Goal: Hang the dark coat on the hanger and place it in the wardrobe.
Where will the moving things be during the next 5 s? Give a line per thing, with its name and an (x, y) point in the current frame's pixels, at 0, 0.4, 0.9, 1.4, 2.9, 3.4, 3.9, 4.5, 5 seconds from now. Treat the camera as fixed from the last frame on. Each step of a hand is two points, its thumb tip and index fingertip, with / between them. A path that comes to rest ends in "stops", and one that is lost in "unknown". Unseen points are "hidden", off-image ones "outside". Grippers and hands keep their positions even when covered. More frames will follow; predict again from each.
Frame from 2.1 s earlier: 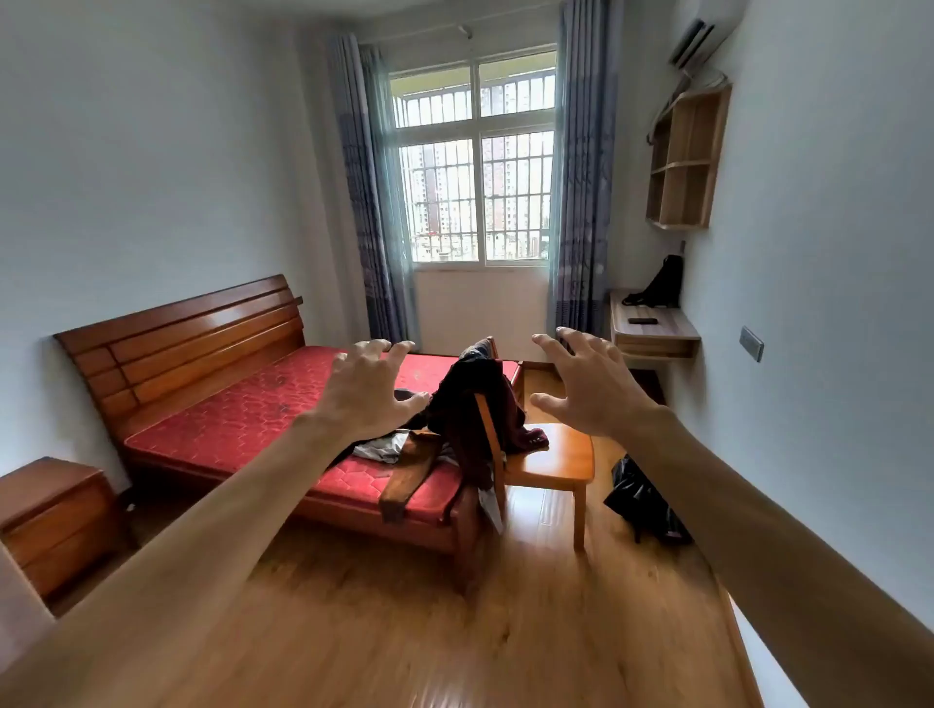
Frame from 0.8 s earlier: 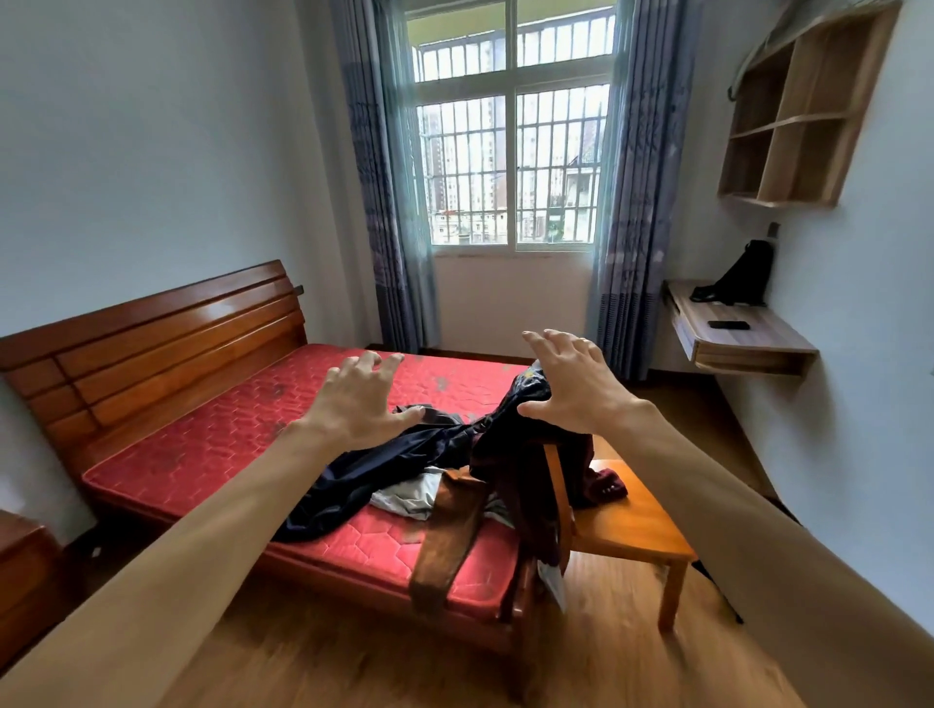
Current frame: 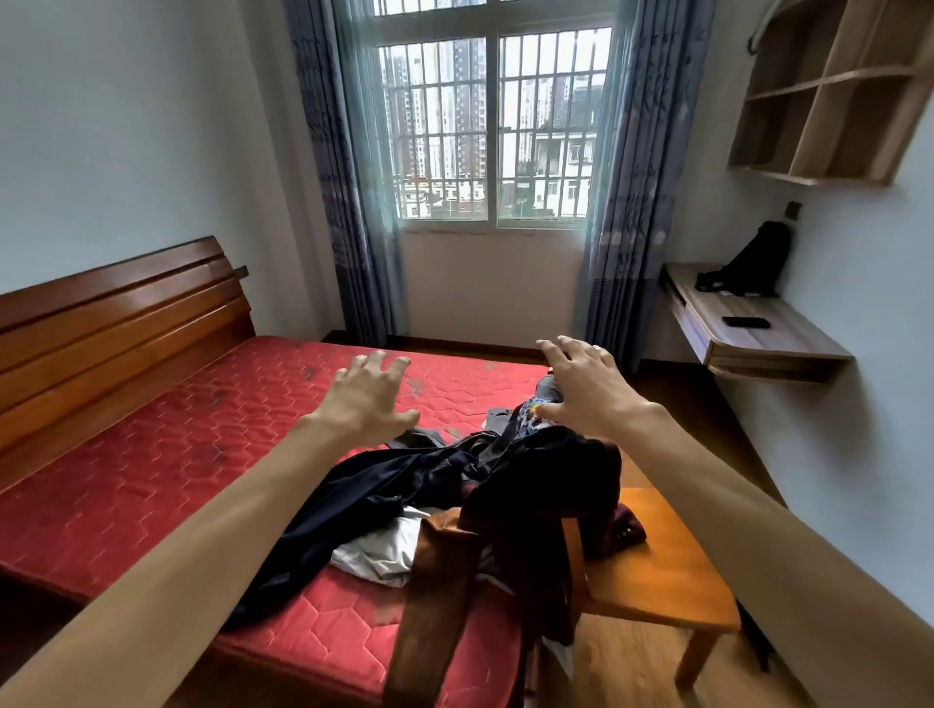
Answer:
dark maroon zip coat: (543, 504) (543, 504) (543, 504) (543, 504) (561, 407) (495, 317) (437, 341) (382, 384) (204, 415)
left hand: (418, 414)/(403, 353) (415, 363)/(413, 315) (450, 376)/(454, 339) (525, 399)/(527, 371) (569, 298)/(548, 291) (465, 186)/(452, 193) (378, 176)/(361, 171) (283, 310)/(274, 279) outside/(4, 218)
right hand: (533, 408)/(543, 334) (466, 360)/(472, 307) (513, 376)/(526, 335) (582, 400)/(591, 370) (596, 271)/(589, 247) (492, 330)/(506, 296) (468, 206)/(459, 197) (375, 235)/(366, 229) (278, 287)/(275, 275)

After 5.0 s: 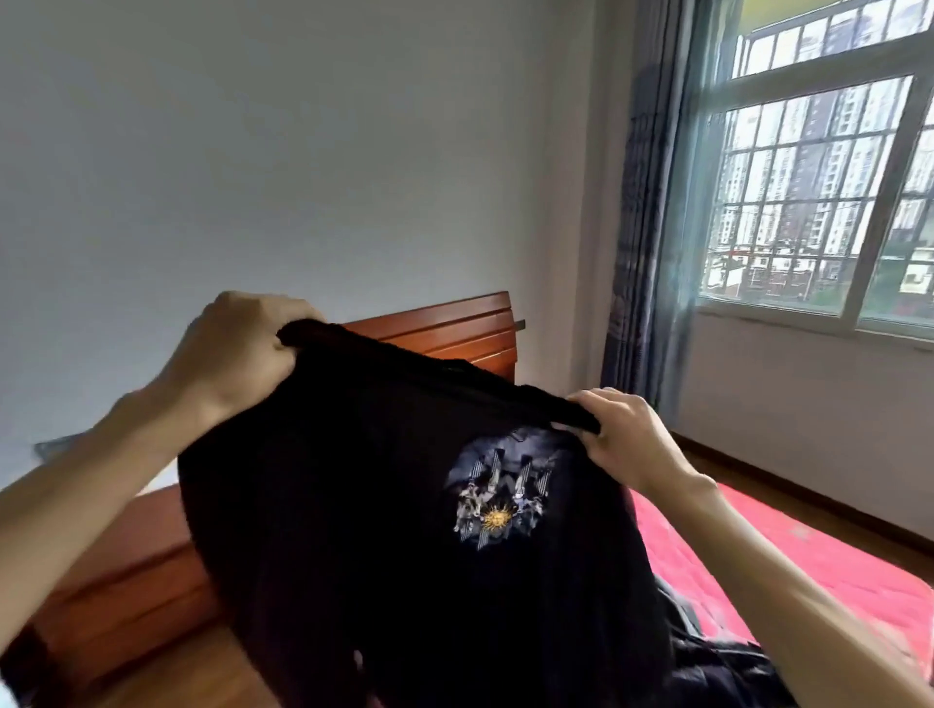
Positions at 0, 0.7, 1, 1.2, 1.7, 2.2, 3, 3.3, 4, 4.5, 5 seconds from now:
dark maroon zip coat: (438, 533) (300, 578) (271, 636) (247, 628) outside outside hidden hidden hidden hidden hidden
left hand: (290, 349)/(329, 331) outside/(6, 388) outside (62, 469)/(53, 493) outside unknown
right hand: (561, 430)/(561, 412) (422, 407)/(435, 404) (349, 414)/(354, 428) (249, 398)/(256, 414) outside unknown

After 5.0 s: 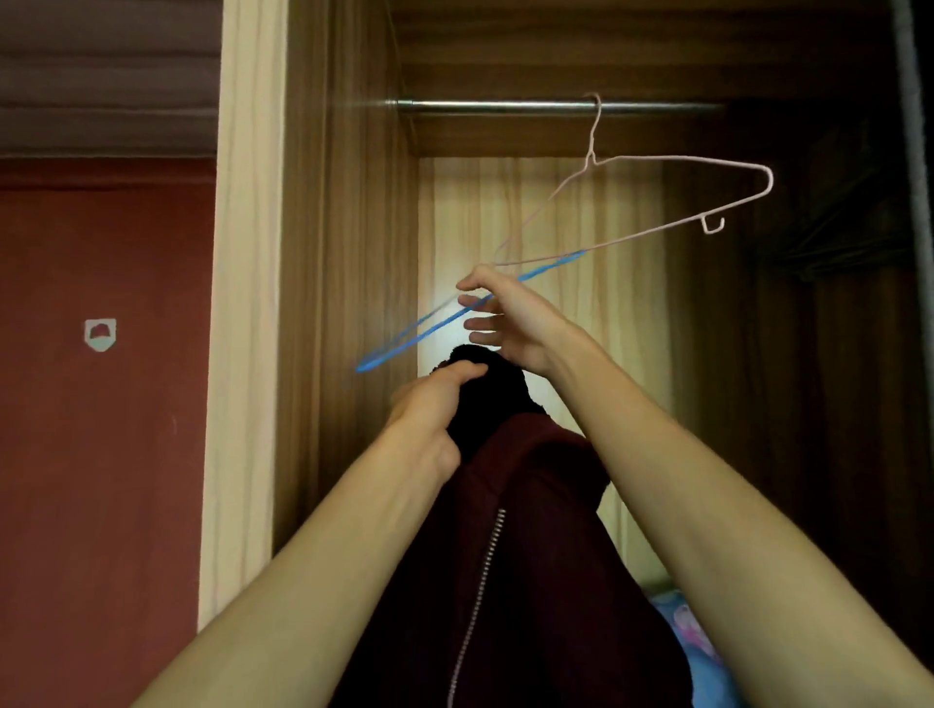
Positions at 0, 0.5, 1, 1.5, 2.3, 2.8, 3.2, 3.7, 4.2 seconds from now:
dark maroon zip coat: (518, 555) (513, 617) outside hidden hidden hidden hidden hidden hidden
blue wire hanger: (467, 304) (547, 301) (789, 488) hidden hidden hidden hidden hidden hidden
left hand: (499, 370)/(489, 375) (502, 426)/(489, 434) (540, 616)/(528, 620) outside unknown
right hand: (462, 284)/(462, 299) (541, 231)/(556, 255) (791, 326)/(706, 368) unknown

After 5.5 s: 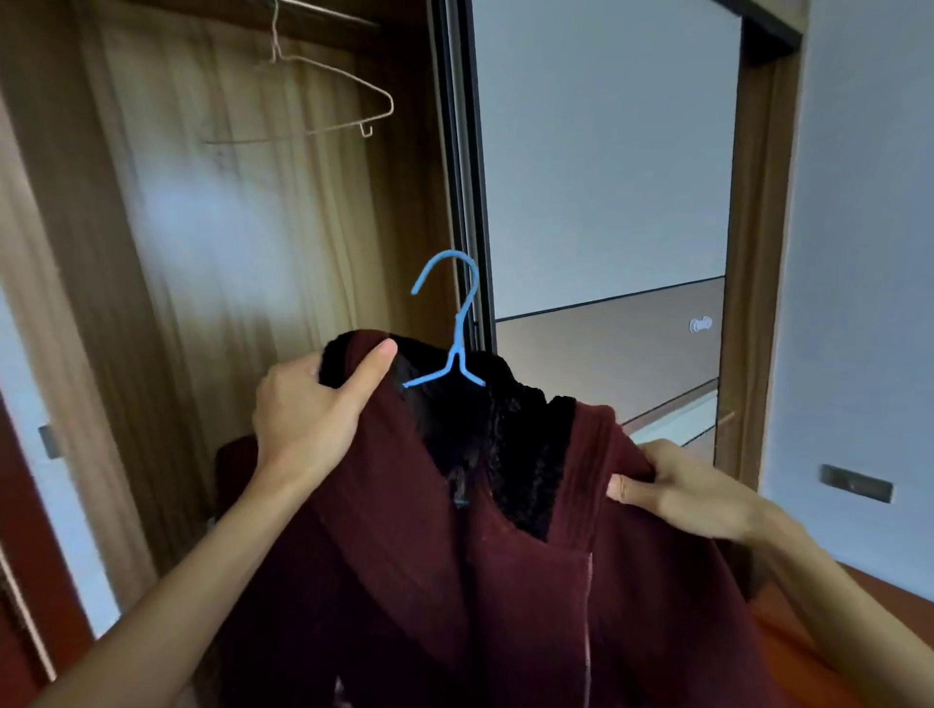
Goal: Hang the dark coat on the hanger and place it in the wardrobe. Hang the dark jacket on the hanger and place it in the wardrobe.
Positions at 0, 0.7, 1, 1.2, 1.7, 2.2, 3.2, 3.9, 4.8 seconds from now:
dark maroon zip coat: (474, 547) (349, 401) (335, 339) (322, 293) (252, 208) (197, 218) (241, 337) (241, 337) hidden
blue wire hanger: (458, 380) (242, 204) (259, 147) (258, 111) outside (150, 18) (110, 11) hidden hidden
left hand: (384, 342)/(359, 394) (279, 206)/(309, 245) (290, 174)/(265, 187) (261, 135)/(233, 148) (188, 39)/(154, 29) (130, 95)/(127, 105) (227, 300)/(208, 234) (511, 472)/(484, 402) outside
right hand: (595, 479)/(604, 499) (409, 253)/(399, 298) (343, 163)/(343, 199) (309, 124)/(311, 170) (227, 5)/(244, 30) (167, 52)/(178, 71) (305, 264)/(306, 246) (637, 455)/(636, 393) outside

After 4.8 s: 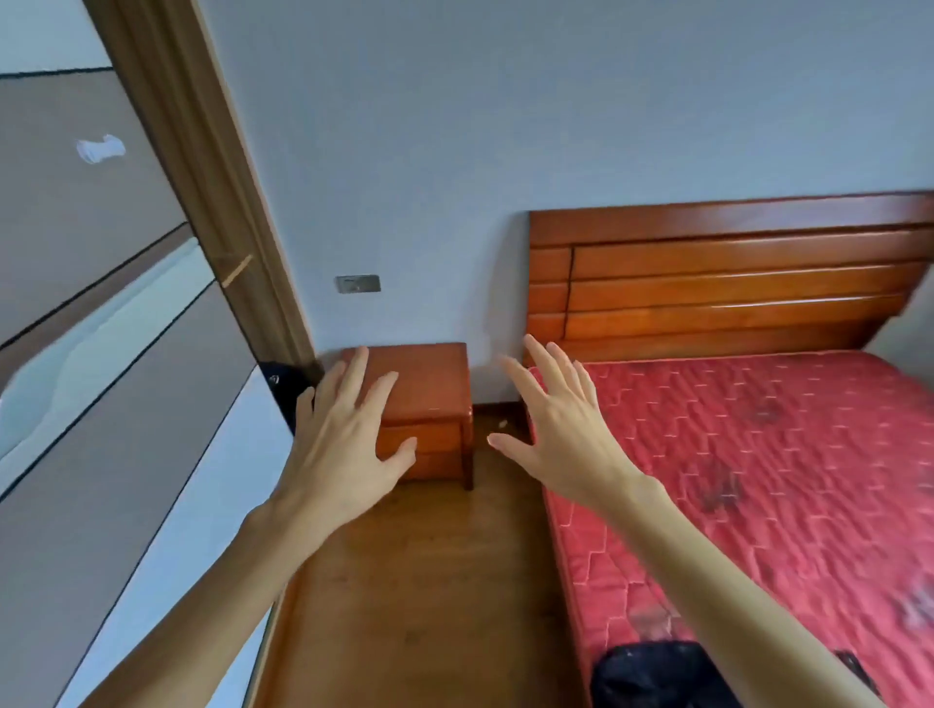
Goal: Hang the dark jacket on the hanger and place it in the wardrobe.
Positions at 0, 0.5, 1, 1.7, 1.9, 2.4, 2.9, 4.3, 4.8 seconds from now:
dark navy jacket: (671, 679) (671, 679) (671, 679) (671, 679) (671, 679) (671, 679) outside outside outside
left hand: (425, 436)/(393, 369) (635, 496)/(637, 421) outside outside outside outside outside outside outside
right hand: (486, 427)/(498, 349) (732, 549)/(775, 477) outside outside outside outside outside outside outside

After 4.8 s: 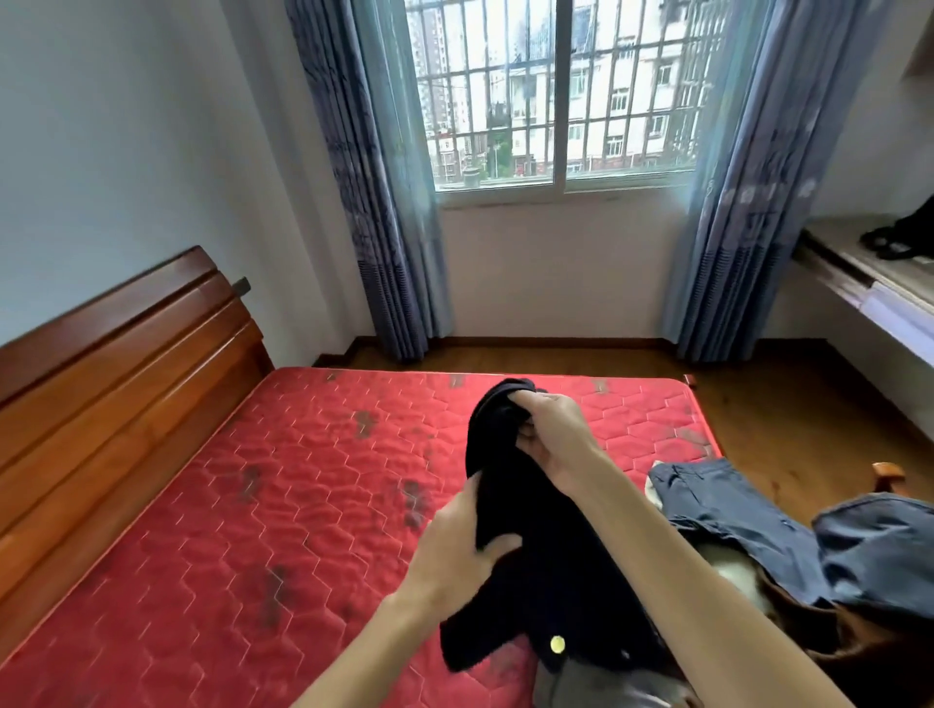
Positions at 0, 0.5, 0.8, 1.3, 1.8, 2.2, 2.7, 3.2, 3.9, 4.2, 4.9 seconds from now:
dark navy jacket: (547, 547) (515, 568) (519, 566) (533, 491) (595, 419) (613, 423) (461, 415) (343, 472) (388, 463) (403, 476) (556, 472)
left hand: (523, 535)/(500, 471) (478, 426)/(471, 409) (458, 415)/(464, 415) (490, 471)/(492, 470) (593, 444)/(509, 374) (448, 374)/(458, 338) (318, 275)/(318, 290) (163, 408)/(114, 334) (155, 393)/(96, 388) (202, 431)/(197, 415) (463, 465)/(467, 421)
right hand: (509, 402)/(505, 401) (482, 615)/(486, 475) (508, 473)/(494, 449) (489, 326)/(505, 298) (591, 211)/(603, 174) (701, 233)/(686, 152) (612, 248)/(545, 234) (431, 314)/(447, 295) (440, 241)/(483, 223) (479, 260)/(490, 255) (468, 237)/(471, 215)

